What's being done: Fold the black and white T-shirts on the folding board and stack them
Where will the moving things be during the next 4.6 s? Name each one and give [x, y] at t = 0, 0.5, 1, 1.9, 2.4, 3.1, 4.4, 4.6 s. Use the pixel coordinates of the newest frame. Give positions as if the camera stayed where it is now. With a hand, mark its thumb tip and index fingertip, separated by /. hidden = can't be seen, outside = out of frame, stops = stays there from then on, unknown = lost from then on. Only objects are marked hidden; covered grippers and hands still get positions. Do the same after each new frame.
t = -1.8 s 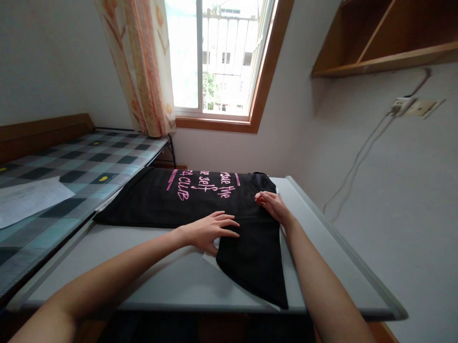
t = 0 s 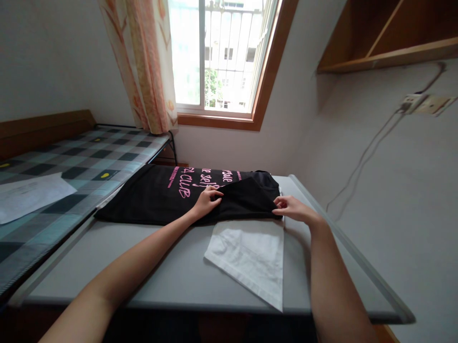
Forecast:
left hand: [221, 198]/[224, 195] [220, 197]/[223, 192] [227, 201]/[227, 200] [230, 212]/[236, 200] [231, 212]/[235, 203] [231, 212]/[235, 203] [225, 199]/[222, 200] [222, 197]/[219, 197]
right hand: [270, 212]/[276, 211] [277, 192]/[272, 190] [268, 189]/[272, 204] [259, 200]/[260, 199] [261, 198]/[256, 190] [249, 199]/[249, 195] [265, 199]/[267, 201] [264, 202]/[265, 203]

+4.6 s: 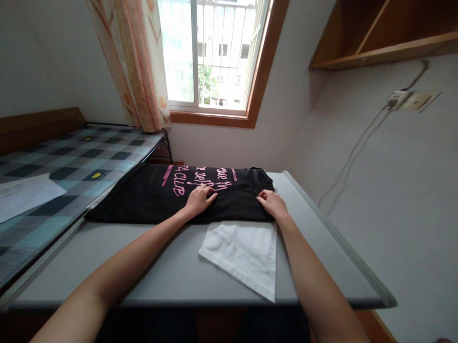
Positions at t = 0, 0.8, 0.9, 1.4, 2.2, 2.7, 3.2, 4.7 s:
left hand: [217, 194]/[214, 194] [207, 193]/[208, 189] [206, 193]/[209, 189] [214, 194]/[215, 192] [221, 204]/[223, 205] [217, 217]/[223, 212] [226, 209]/[221, 212] [222, 201]/[229, 196]
right hand: [259, 198]/[259, 199] [255, 195]/[258, 198] [256, 195]/[262, 200] [256, 191]/[261, 198] [260, 192]/[263, 196] [262, 196]/[265, 199] [262, 193]/[266, 196] [245, 195]/[242, 190]

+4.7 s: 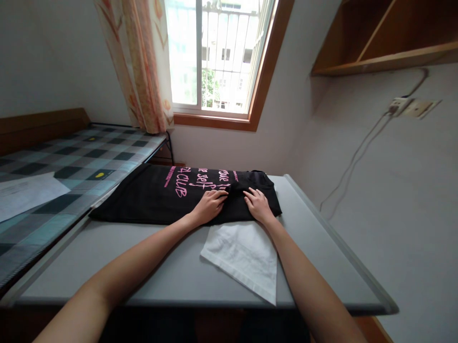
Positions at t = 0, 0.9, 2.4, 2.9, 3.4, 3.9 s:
black T-shirt with pink lettering: [198, 192] [197, 192] [199, 197] [199, 201] stops
white T-shirt: [242, 250] [242, 250] [244, 254] [246, 266] stops
right hand: [246, 198]/[243, 192] [243, 199]/[242, 193] [252, 202]/[254, 194] [256, 212]/[258, 201] [260, 215]/[261, 212] [285, 236]/[278, 231]

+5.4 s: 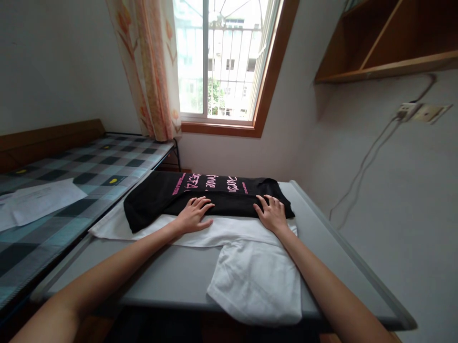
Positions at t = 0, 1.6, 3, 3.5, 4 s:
left hand: [212, 221]/[215, 206] [137, 191]/[134, 192] [140, 187]/[136, 183] [196, 189]/[197, 188] [239, 191]/[232, 196]
right hand: [256, 205]/[258, 197] [282, 206]/[283, 208] [283, 200]/[284, 199] stops

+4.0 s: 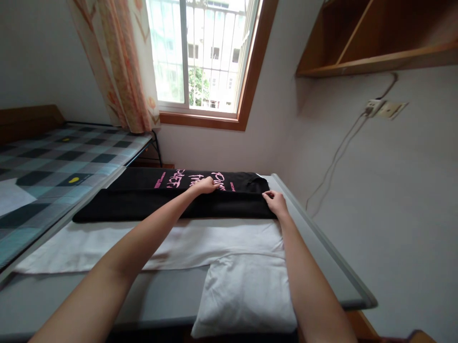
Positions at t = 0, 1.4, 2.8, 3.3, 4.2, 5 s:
left hand: [221, 187]/[214, 192] [186, 203]/[184, 190] [127, 187]/[126, 186] [172, 199]/[172, 187] [171, 200]/[172, 188] unknown
right hand: [263, 194]/[262, 195] [229, 202]/[231, 192] [242, 199]/[245, 190] [232, 201]/[233, 191] [245, 193]/[247, 187] [242, 197]/[243, 190]

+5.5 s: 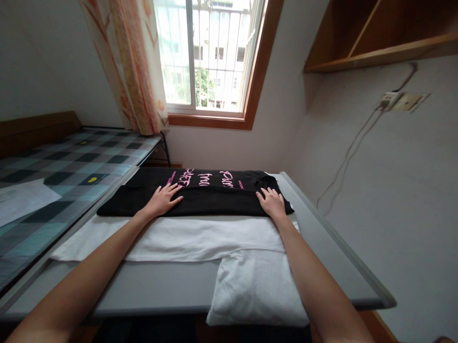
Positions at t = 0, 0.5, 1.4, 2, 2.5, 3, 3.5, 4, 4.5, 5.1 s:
left hand: [182, 197]/[182, 186] [177, 190]/[175, 177] unknown

